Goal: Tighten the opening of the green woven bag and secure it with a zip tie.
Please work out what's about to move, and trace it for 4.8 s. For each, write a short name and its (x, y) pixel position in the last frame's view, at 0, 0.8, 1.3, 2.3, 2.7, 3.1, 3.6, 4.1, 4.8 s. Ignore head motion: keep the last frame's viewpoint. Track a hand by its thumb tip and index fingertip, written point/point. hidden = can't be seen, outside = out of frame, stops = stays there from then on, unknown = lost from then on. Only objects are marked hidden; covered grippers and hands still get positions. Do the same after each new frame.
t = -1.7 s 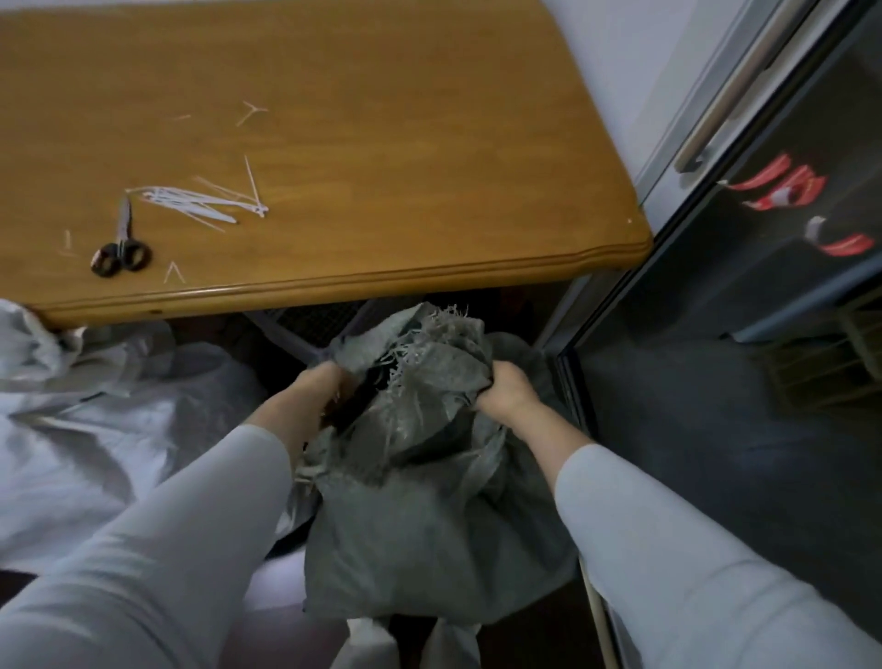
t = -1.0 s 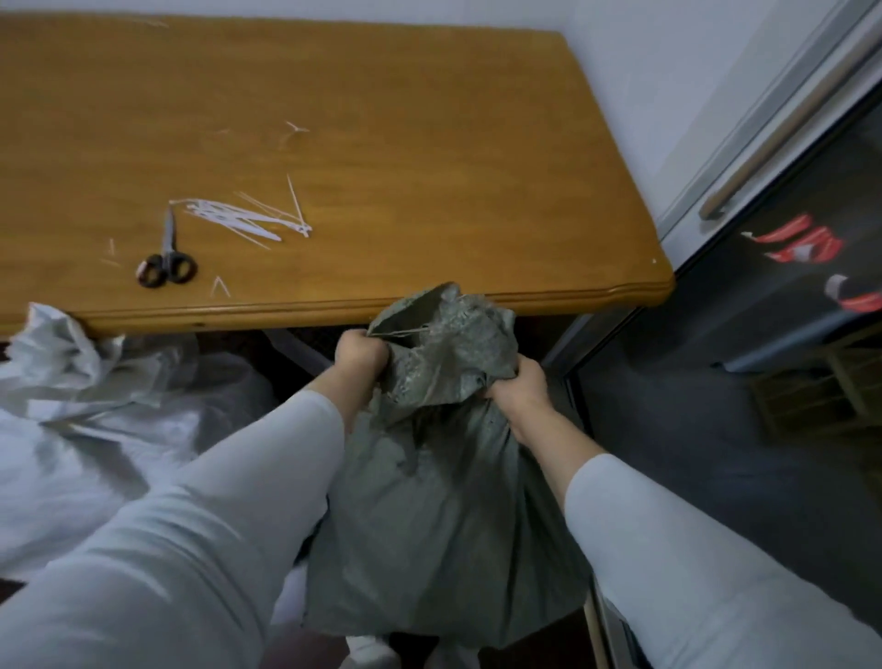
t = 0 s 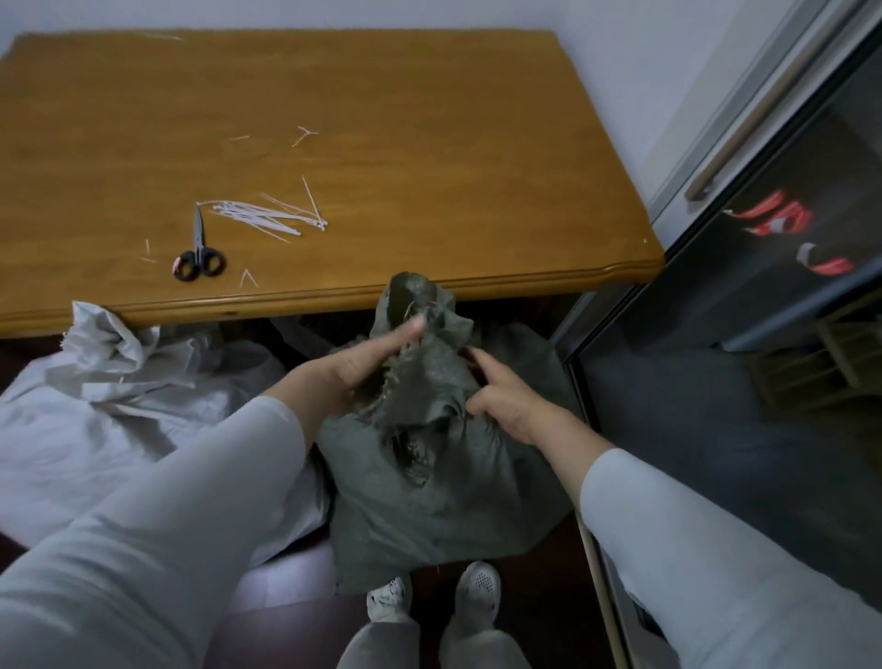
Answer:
green woven bag: (441, 448) (457, 414) (443, 397) (512, 374) (528, 368) (507, 387) (492, 377) (486, 374) (470, 393)
left hand: (438, 332)/(432, 363) (489, 336)/(426, 238) (456, 269)/(440, 291) (525, 302)/(481, 224) (510, 241)/(504, 238) (519, 252)/(524, 253) (471, 302)/(436, 242) (458, 254)/(451, 275) (469, 263)/(452, 269)
right hand: (463, 419)/(448, 353) (517, 256)/(510, 267) (451, 329)/(459, 255) (595, 212)/(581, 215) (597, 205)/(621, 172) (495, 289)/(494, 260) (521, 275)/(509, 278) (517, 259)/(528, 249) (463, 295)/(465, 286)

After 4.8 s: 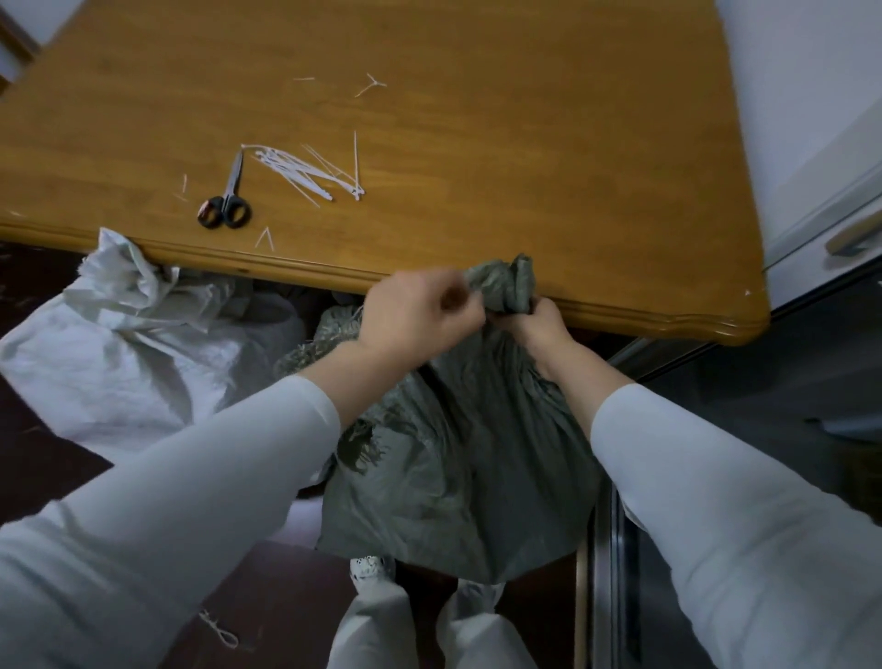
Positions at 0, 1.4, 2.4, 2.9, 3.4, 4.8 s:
green woven bag: (462, 428) (462, 416) (442, 418) (432, 416) (430, 413) (412, 433)
left hand: (480, 288)/(463, 287) (424, 276)/(422, 297) (443, 362)/(377, 263) (366, 322)/(365, 297) (415, 334)/(366, 261) (384, 321)/(389, 317)
right hand: (482, 314)/(491, 301) (487, 325)/(498, 301) (446, 317)/(451, 305) (448, 305)/(468, 305) (455, 315)/(453, 317) (398, 371)/(403, 332)

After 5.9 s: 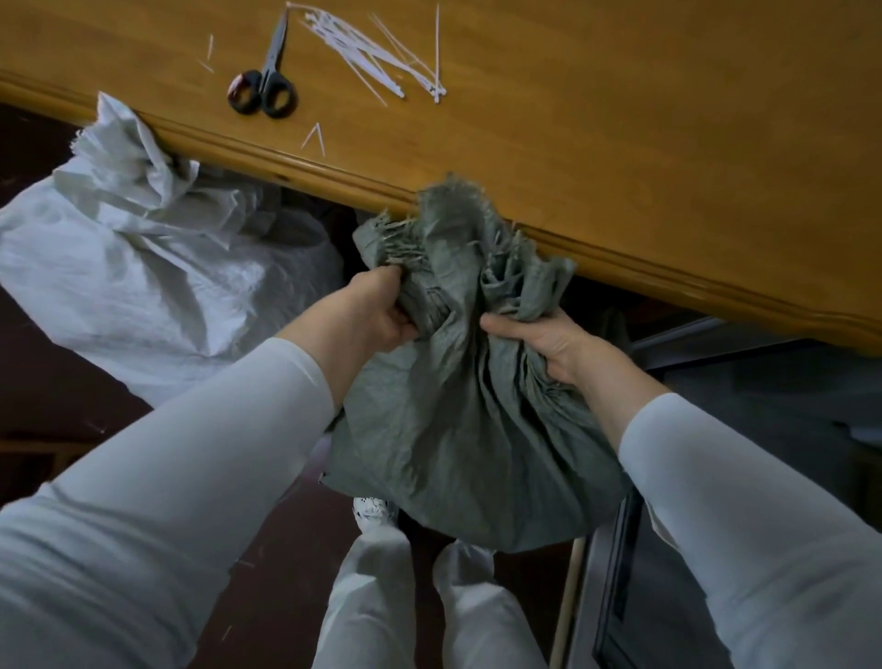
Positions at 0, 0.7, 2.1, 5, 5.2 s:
green woven bag: (475, 386) (476, 390) (503, 383) (506, 404) (506, 411)
left hand: (401, 269)/(427, 284) (484, 375)/(446, 275) (543, 353)/(524, 327) (554, 378)/(495, 347) (526, 380)/(499, 353)
right hand: (475, 318)/(484, 301) (465, 322)/(479, 295) (500, 376)/(509, 349) (536, 362)/(539, 361) (533, 349)/(543, 355)

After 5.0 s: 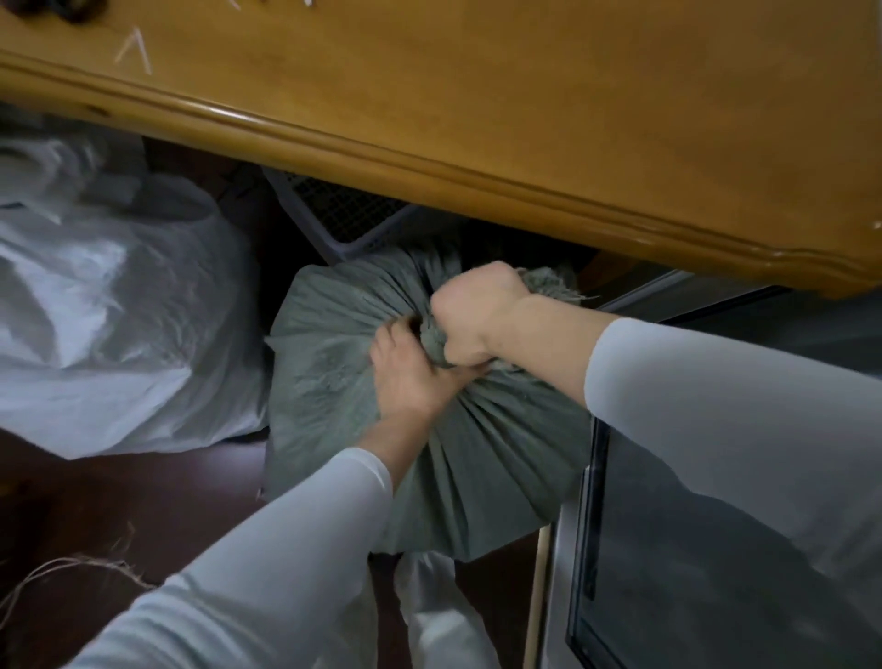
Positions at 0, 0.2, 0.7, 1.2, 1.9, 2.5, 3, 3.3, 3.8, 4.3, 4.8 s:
green woven bag: (434, 393) (436, 401) (430, 407) (415, 395) (387, 371) (401, 363) (418, 376) (419, 396) (406, 414) (411, 410) (415, 396)
white zip tie: hidden hidden hidden hidden hidden outside outside (342, 193) (399, 252) (400, 334) (397, 347)
left hand: (487, 356)/(421, 326) (459, 361)/(426, 332) (477, 373)/(427, 323) (412, 307)/(392, 317) (293, 252)/(366, 272) (311, 247)/(381, 269) (356, 268)/(393, 285) (381, 295)/(370, 309) (404, 370)/(395, 356) (397, 366)/(402, 351) (386, 306)/(369, 332)
right hand: (466, 339)/(468, 337) (460, 322)/(472, 328) (467, 344)/(469, 346) (403, 274)/(375, 258) (330, 71)/(298, 11) (367, 16)/(357, 14) (423, 59)/(392, 38) (389, 252)/(385, 260) (450, 301)/(435, 292) (441, 326)/(439, 326) (410, 342)/(415, 347)

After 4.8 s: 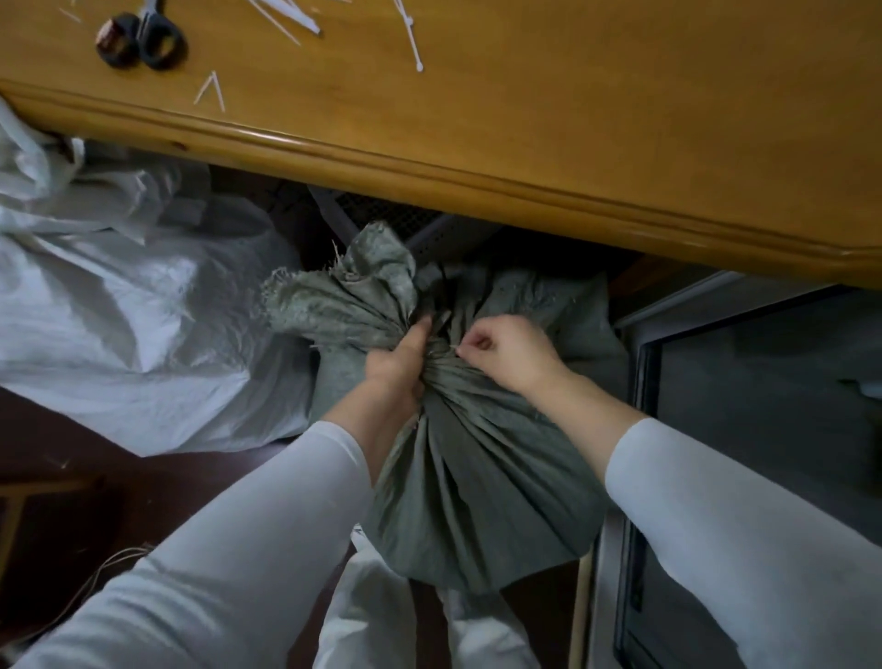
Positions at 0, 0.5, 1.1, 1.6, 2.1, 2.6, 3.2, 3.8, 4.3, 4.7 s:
green woven bag: (462, 400) (466, 409) (456, 408) (451, 405) (433, 398) (443, 403) stops
white zip tie: (444, 353) hidden hidden hidden hidden (426, 362) (437, 368) (432, 371) (433, 365) (431, 364)
left hand: (433, 313)/(415, 338) (427, 328)/(432, 350) (416, 348)/(422, 371) (409, 354)/(424, 381) (416, 344)/(437, 335) (429, 373)/(428, 356) (434, 371)/(436, 371) (427, 379)/(431, 370) (424, 359)/(425, 372) (427, 363)/(428, 364)
right hand: (457, 347)/(461, 352) (438, 351)/(430, 347) (403, 405)/(416, 360) (408, 386)/(422, 384) (418, 362)/(426, 360) (423, 362)/(425, 363) (453, 370)/(452, 366) (446, 374)/(440, 363) (441, 368)/(439, 360) (437, 366)/(433, 365)

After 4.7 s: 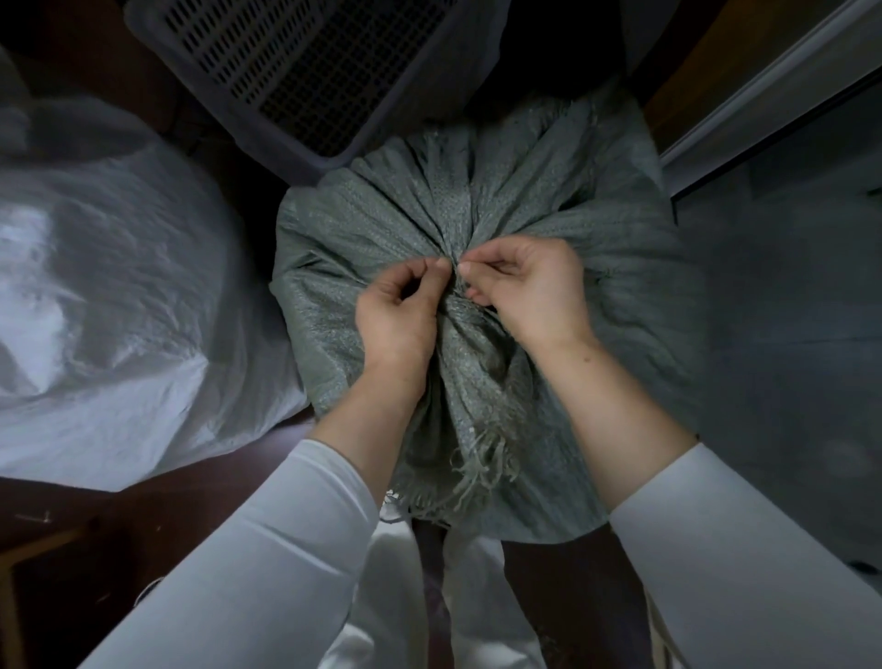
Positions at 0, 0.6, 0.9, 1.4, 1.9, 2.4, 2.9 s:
white zip tie: (453, 265) (445, 268) (446, 269) (451, 268) (455, 268) (463, 274) (466, 279)
left hand: (446, 266)/(449, 266) (442, 276)/(423, 258) (447, 275)/(414, 253) (446, 279)/(410, 271) (451, 278)/(424, 273) (452, 290)/(441, 286) (455, 287)/(438, 284)
right hand: (461, 267)/(460, 264) (447, 271)/(459, 274) (443, 271)/(462, 272) (456, 272)/(462, 275) (458, 271)/(466, 276) (468, 275)/(475, 280) (470, 294)/(477, 271)

